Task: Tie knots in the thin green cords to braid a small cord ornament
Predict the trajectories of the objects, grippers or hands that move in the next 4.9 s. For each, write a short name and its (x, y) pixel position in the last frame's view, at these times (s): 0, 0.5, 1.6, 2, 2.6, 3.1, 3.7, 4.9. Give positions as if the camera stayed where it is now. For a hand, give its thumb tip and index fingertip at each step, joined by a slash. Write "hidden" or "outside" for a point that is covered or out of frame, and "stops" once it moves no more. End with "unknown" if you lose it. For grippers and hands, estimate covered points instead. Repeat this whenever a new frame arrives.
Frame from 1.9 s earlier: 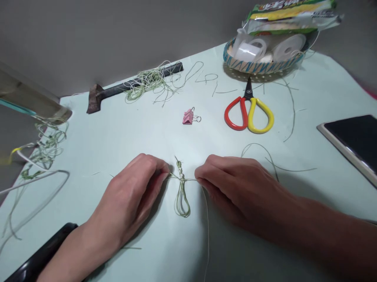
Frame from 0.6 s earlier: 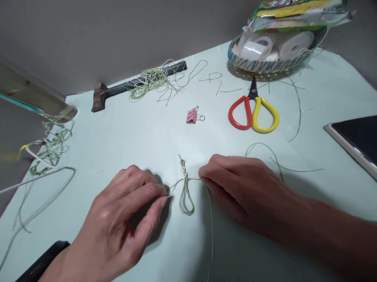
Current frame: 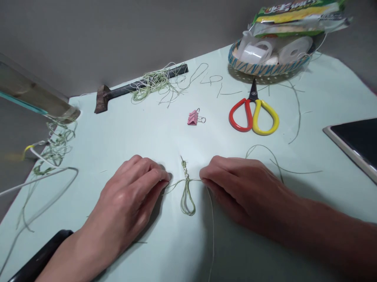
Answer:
braided green and white cord ornament: (186, 172) (185, 172) (185, 172) (184, 173) (183, 173) (180, 172) (184, 179) (184, 191)
left hand: (161, 182)/(174, 183) (160, 174)/(166, 176) (163, 190)/(172, 187) (163, 192)/(168, 201) (167, 190)/(175, 195) (162, 195)/(168, 202) (137, 237)/(141, 249) outside
right hand: (210, 181)/(213, 193) (211, 181)/(213, 193) (211, 180)/(214, 192) (211, 182)/(213, 193) (213, 182)/(222, 197) (228, 185)/(237, 202) (278, 217)/(289, 248) (284, 222)/(280, 230)

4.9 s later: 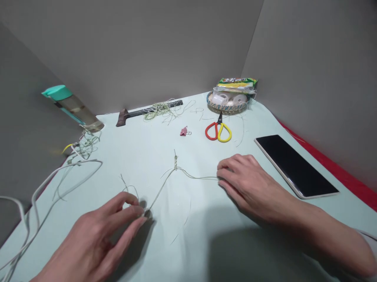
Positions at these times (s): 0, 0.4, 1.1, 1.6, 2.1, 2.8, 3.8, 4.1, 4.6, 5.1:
left hand: (141, 217)/(145, 221) (170, 167)/(171, 170) (173, 162)/(170, 169) (177, 159)/(176, 170) (178, 162)/(177, 169) (179, 162)/(177, 171) (176, 162)/(177, 168) (176, 164)/(175, 171) stops
right hand: (223, 178)/(224, 186) (184, 171)/(186, 170) (185, 162)/(184, 170) (189, 164)/(186, 170) (186, 163)/(184, 167) (190, 165)/(190, 169) (189, 164)/(187, 170) stops

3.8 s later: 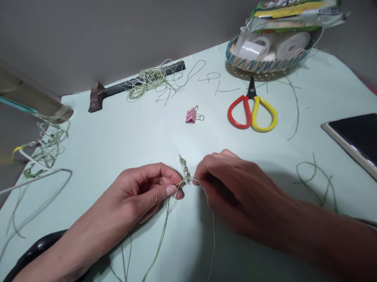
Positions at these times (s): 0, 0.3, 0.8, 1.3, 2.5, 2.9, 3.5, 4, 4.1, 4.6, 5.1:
left hand: (184, 181)/(185, 188) (184, 184)/(182, 192) (182, 183)/(184, 196) (181, 184)/(182, 197) (186, 176)/(180, 193) (183, 183)/(175, 203) (186, 181)/(175, 202) (179, 182)/(173, 193) (182, 180)/(174, 193) (181, 180)/(171, 198) (181, 176)/(175, 195)
right hand: (208, 182)/(204, 194) (207, 182)/(204, 195) (206, 180)/(203, 192) (205, 180)/(204, 194) (207, 182)/(207, 195) (208, 184)/(204, 195) (218, 185)/(199, 183) (210, 181)/(206, 194) (212, 182)/(208, 195) (219, 181)/(214, 197) (216, 178)/(216, 196)

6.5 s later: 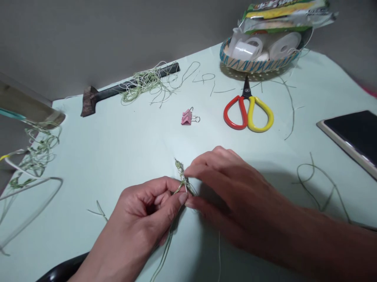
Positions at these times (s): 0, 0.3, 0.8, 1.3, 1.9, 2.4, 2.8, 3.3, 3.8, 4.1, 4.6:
left hand: (194, 187)/(185, 214) (188, 188)/(185, 211) (177, 184)/(183, 195) (179, 188)/(178, 199) (173, 183)/(181, 181) (146, 189)/(156, 197) unknown
right hand: (191, 192)/(192, 193) (196, 187)/(196, 202) (201, 187)/(195, 200) (203, 184)/(196, 197) (201, 187)/(202, 204) (202, 188)/(204, 204) (199, 188)/(208, 206) (201, 185)/(207, 205) (205, 187)/(205, 207) (205, 190)/(204, 208) (210, 193)/(217, 210)

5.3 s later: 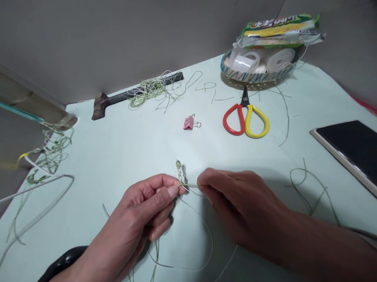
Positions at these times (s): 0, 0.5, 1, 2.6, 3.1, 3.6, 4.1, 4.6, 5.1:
left hand: (184, 181)/(185, 195) (187, 185)/(183, 203) (186, 188)/(180, 210) (189, 196)/(174, 225) (189, 186)/(186, 207) (188, 180)/(184, 205) (188, 185)/(179, 206) (186, 179)/(182, 199) (187, 180)/(180, 202)
right hand: (213, 193)/(213, 206) (206, 192)/(205, 206) (200, 194)/(196, 208) unknown

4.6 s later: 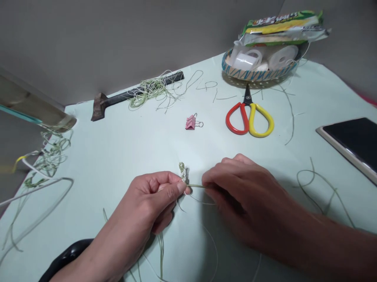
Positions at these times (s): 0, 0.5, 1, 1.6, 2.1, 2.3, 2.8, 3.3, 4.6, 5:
left hand: (189, 180)/(186, 202) (191, 182)/(184, 205) (189, 184)/(183, 204) (190, 183)/(185, 204) (187, 182)/(185, 200) (186, 185)/(184, 200) (192, 190)/(185, 204) (187, 192)/(186, 206) (196, 196)/(183, 223) (193, 199)/(181, 226)
right hand: (216, 190)/(207, 199) (203, 171)/(184, 176) (203, 183)/(189, 186) (206, 185)/(204, 206) (205, 187)/(206, 209) (202, 191)/(200, 207) (199, 194)/(195, 198) (213, 195)/(195, 193) (199, 197)/(199, 211) (205, 189)/(193, 192)

